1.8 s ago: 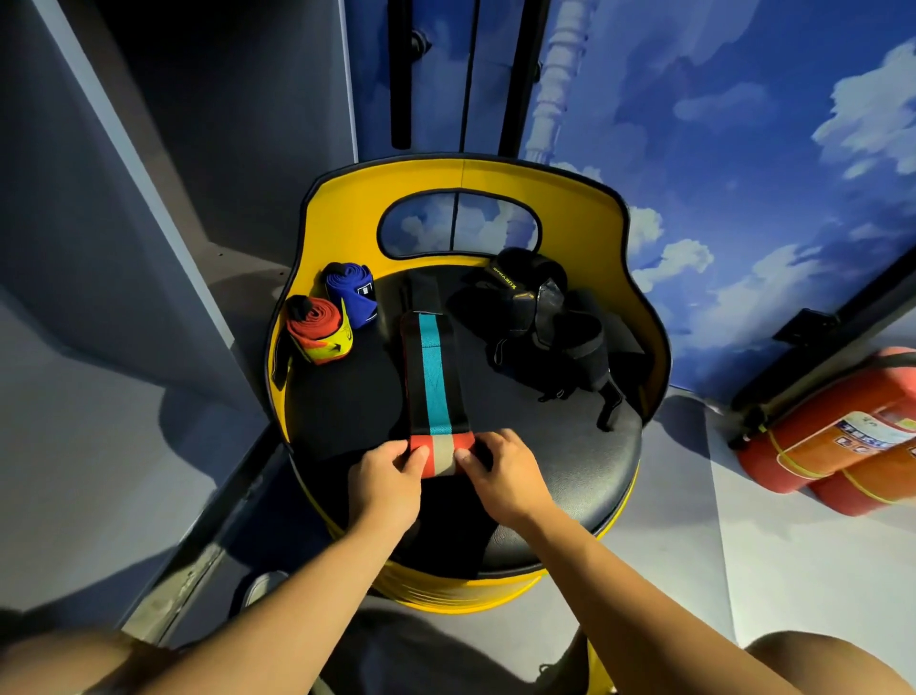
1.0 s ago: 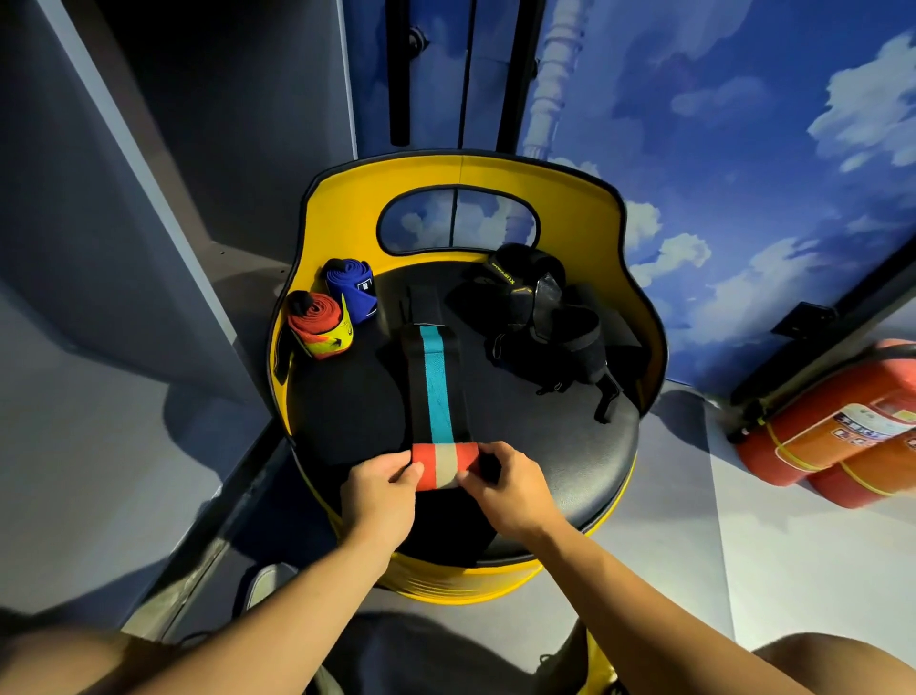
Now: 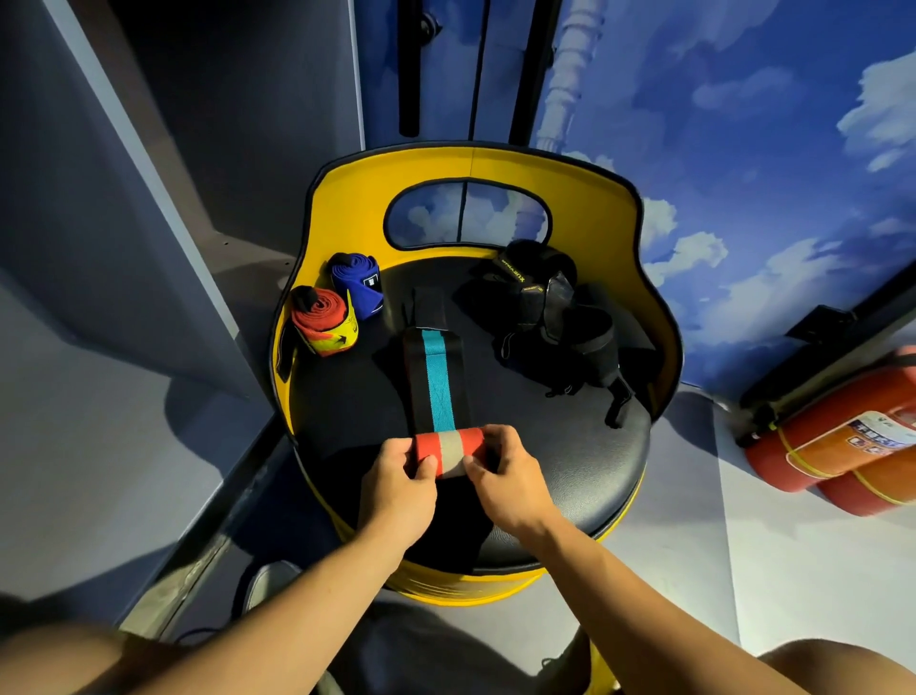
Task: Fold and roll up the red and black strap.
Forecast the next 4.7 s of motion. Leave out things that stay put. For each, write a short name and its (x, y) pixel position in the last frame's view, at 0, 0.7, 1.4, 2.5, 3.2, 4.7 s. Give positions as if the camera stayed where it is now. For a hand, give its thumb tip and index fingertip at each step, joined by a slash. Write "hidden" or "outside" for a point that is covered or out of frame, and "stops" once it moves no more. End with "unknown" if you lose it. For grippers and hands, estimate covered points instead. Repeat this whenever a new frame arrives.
left hand: (426, 455)/(415, 439) (417, 442)/(415, 425) (431, 416)/(424, 423) (426, 408)/(427, 420) (431, 445)/(422, 424) (436, 385)/(443, 399)
right hand: (469, 455)/(478, 429) (465, 436)/(463, 416) (472, 416)/(498, 395) (469, 406)/(482, 416) (480, 443)/(483, 427) (475, 382)/(473, 393)

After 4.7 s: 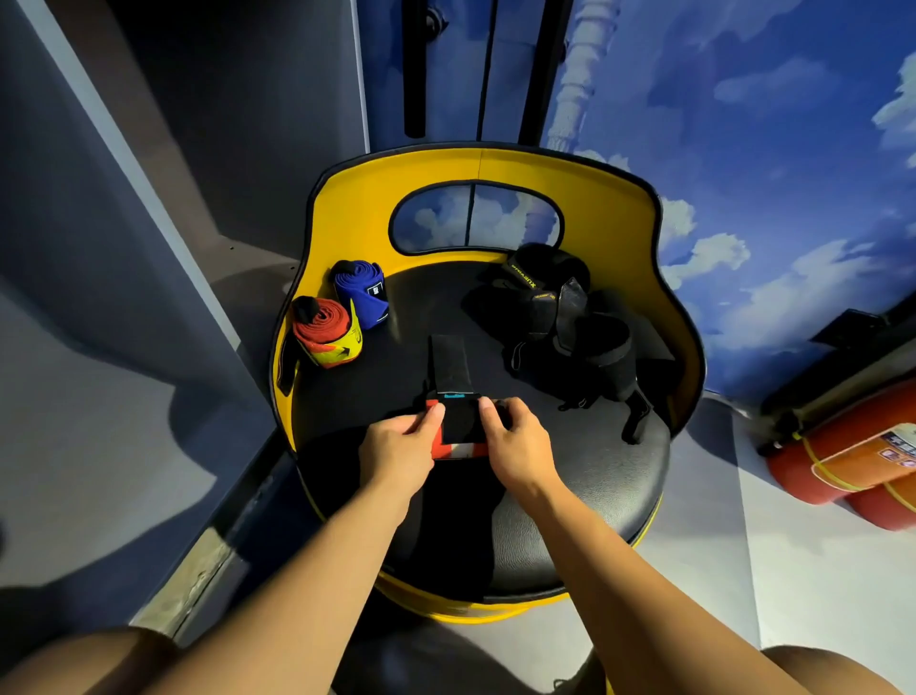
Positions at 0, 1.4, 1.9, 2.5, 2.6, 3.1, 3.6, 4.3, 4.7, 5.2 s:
red and black strap with teal stripe: (458, 420) (521, 361) (536, 391) (490, 343) (486, 335) (505, 335) (515, 330) (523, 306) (533, 346) (523, 342)
left hand: (443, 402)/(450, 418) (507, 374)/(496, 334) (512, 400)/(508, 357) (468, 337)/(461, 312) (459, 328)/(459, 309) (472, 325)/(478, 325) (485, 309)/(488, 320) (532, 351)/(482, 277) (492, 392)/(522, 306) (515, 347)/(506, 302)
right hand: (484, 398)/(482, 408) (538, 370)/(535, 322) (559, 279)/(553, 289) (529, 337)/(522, 317) (516, 359)/(510, 337) (539, 366)/(527, 337) (535, 359)/(546, 286) (551, 328)/(573, 267) (550, 328)/(531, 320) (528, 354)/(536, 305)

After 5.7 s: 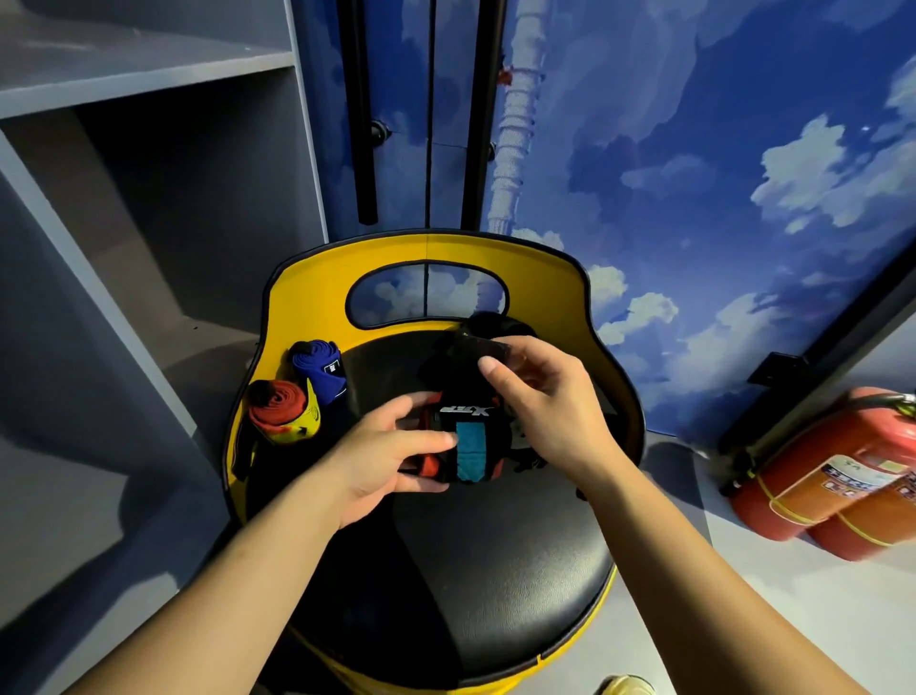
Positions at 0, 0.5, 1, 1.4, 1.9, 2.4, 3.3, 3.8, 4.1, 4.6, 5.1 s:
red and black strap with teal stripe: (465, 437) (430, 403) (434, 386) (455, 386) (453, 384) (452, 397) (454, 382) (443, 367) (445, 369) (454, 441) (446, 476)
left hand: (452, 442)/(452, 401) (413, 394)/(420, 368) (437, 403)/(427, 369) (447, 406)/(434, 365) (444, 409)/(434, 359) (448, 391)/(440, 359) (453, 415)/(429, 337) (450, 402)/(414, 337) (453, 400)/(418, 363) (423, 464)/(433, 427) (424, 513)/(423, 468)
right hand: (487, 359)/(482, 352) (456, 415)/(444, 401) (462, 403)/(453, 378) (471, 388)/(477, 341) (471, 388)/(479, 341) (460, 397)/(463, 360) (471, 393)/(469, 354) (467, 383)/(491, 348) (470, 396)/(458, 406) (468, 474)/(467, 430) (452, 515)/(473, 468)

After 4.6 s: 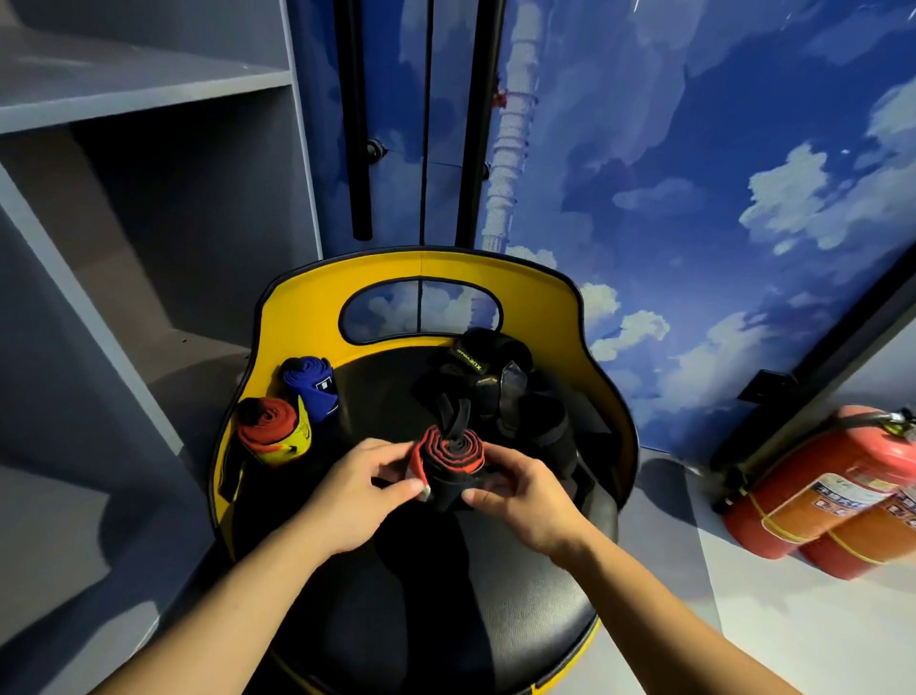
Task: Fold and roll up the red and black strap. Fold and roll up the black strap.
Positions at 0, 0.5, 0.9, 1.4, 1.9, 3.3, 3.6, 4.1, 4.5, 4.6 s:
red and black strap with teal stripe: (448, 461) (440, 497) (439, 497) (438, 495) (411, 455) (341, 413) stops
left hand: (416, 485)/(426, 447) (416, 535)/(415, 489) (430, 540)/(406, 483) (431, 534)/(412, 479) (397, 493)/(380, 455) (371, 427)/(368, 416) (433, 448)/(430, 437) (495, 451)/(495, 444) (489, 410)/(490, 406) (488, 410)/(491, 406)
right hand: (462, 496)/(461, 450) (445, 538)/(466, 488) (438, 536)/(463, 500) (435, 530)/(465, 510) (418, 500)/(435, 453) (390, 432)/(401, 400) (466, 471)/(463, 460) (540, 455)/(538, 443) (507, 441)/(517, 428) (512, 437)/(517, 436)

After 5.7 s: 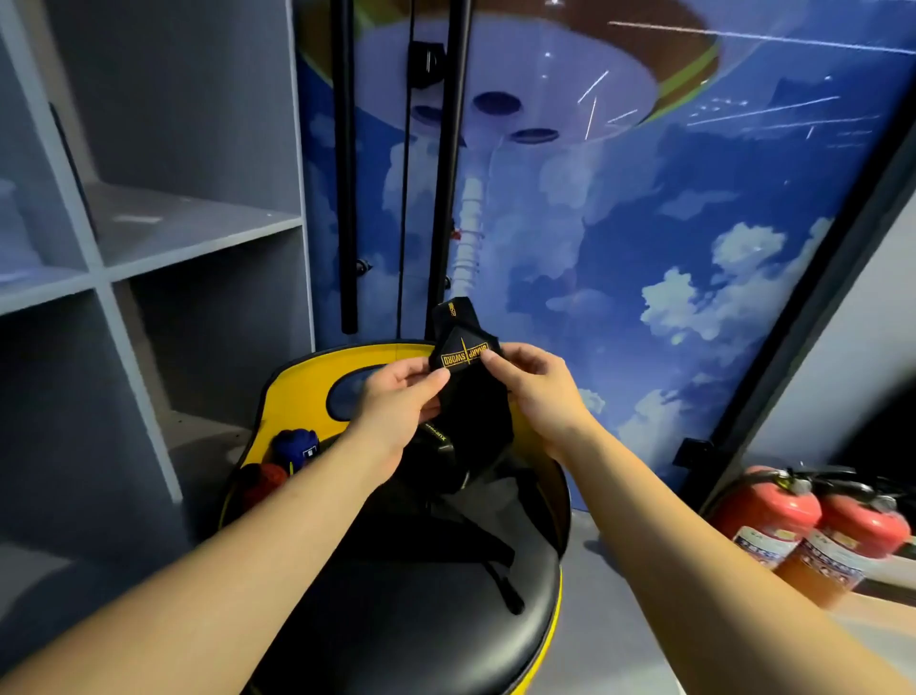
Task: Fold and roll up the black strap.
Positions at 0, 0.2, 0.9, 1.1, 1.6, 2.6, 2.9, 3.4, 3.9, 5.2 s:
black strap with yellow logo: (471, 401) (463, 400) (397, 541) (403, 543) (399, 520) (382, 508) (380, 511) (378, 508) (378, 510) (362, 476)
black strap with yellow logo: (437, 456) (437, 456) (437, 456) (437, 456) (437, 456) (446, 425) (457, 456) (441, 458) (451, 464) (429, 428)
left hand: (446, 375)/(445, 366) (430, 352)/(432, 343) (381, 471)/(384, 463) (390, 470)/(391, 462) (383, 463)/(384, 455) (368, 445)/(359, 442) (363, 447)/(356, 442) (365, 440)/(354, 444) (362, 444)/(352, 445) (343, 413)/(355, 404)
right hand: (482, 354)/(476, 359) (478, 335)/(471, 340) (407, 467)/(422, 474) (413, 471)/(411, 475) (466, 458)/(463, 461) (454, 414)/(448, 413) (487, 475)/(484, 469) (421, 477)/(436, 473) (436, 475)/(437, 463) (462, 423)/(457, 420)

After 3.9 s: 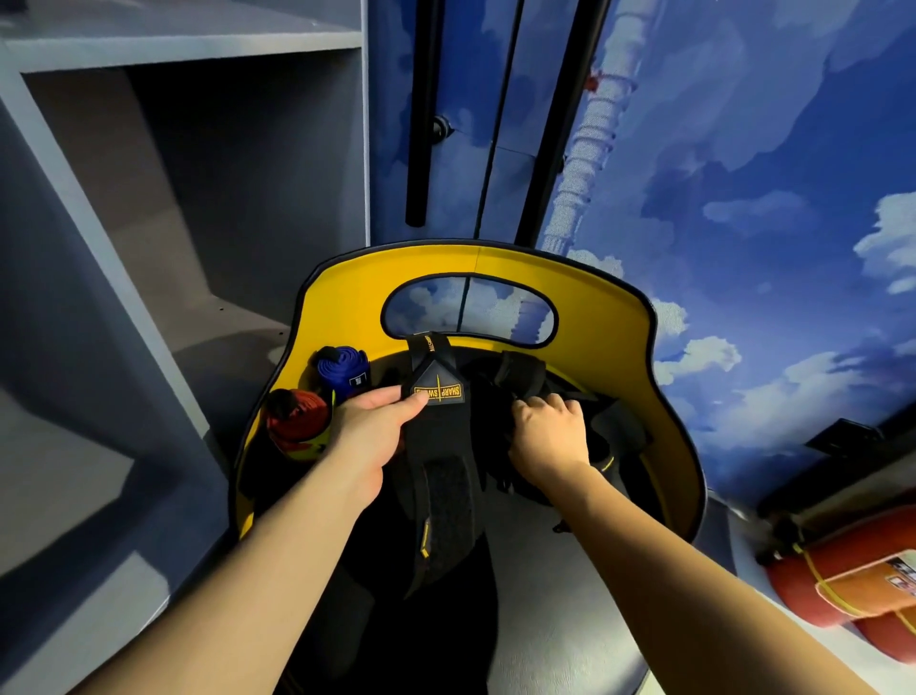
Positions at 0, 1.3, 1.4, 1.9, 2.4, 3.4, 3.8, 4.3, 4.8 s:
black strap with yellow logo: (444, 480) (429, 442) (439, 436) (452, 440) (438, 453) (434, 424) (452, 426) (449, 418) (442, 424)
black strap with yellow logo: (541, 423) (569, 388) (574, 389) (598, 396) (593, 397) outside (815, 467) (736, 424) (676, 404)
left hand: (431, 392)/(413, 383) (407, 345)/(428, 334) (433, 328)/(445, 317) (542, 363)/(532, 336) (506, 359)/(494, 353) (467, 298)/(472, 265) (488, 305)/(487, 273) (444, 310)/(453, 279) (434, 320)/(443, 289)
right hand: (519, 434)/(520, 416) (586, 384)/(577, 376) (585, 386)/(576, 377) (573, 393)/(554, 385) (581, 386)/(563, 370) (675, 319)/(680, 315) (590, 348)/(592, 343) (629, 332)/(630, 331) (627, 323)/(624, 329)

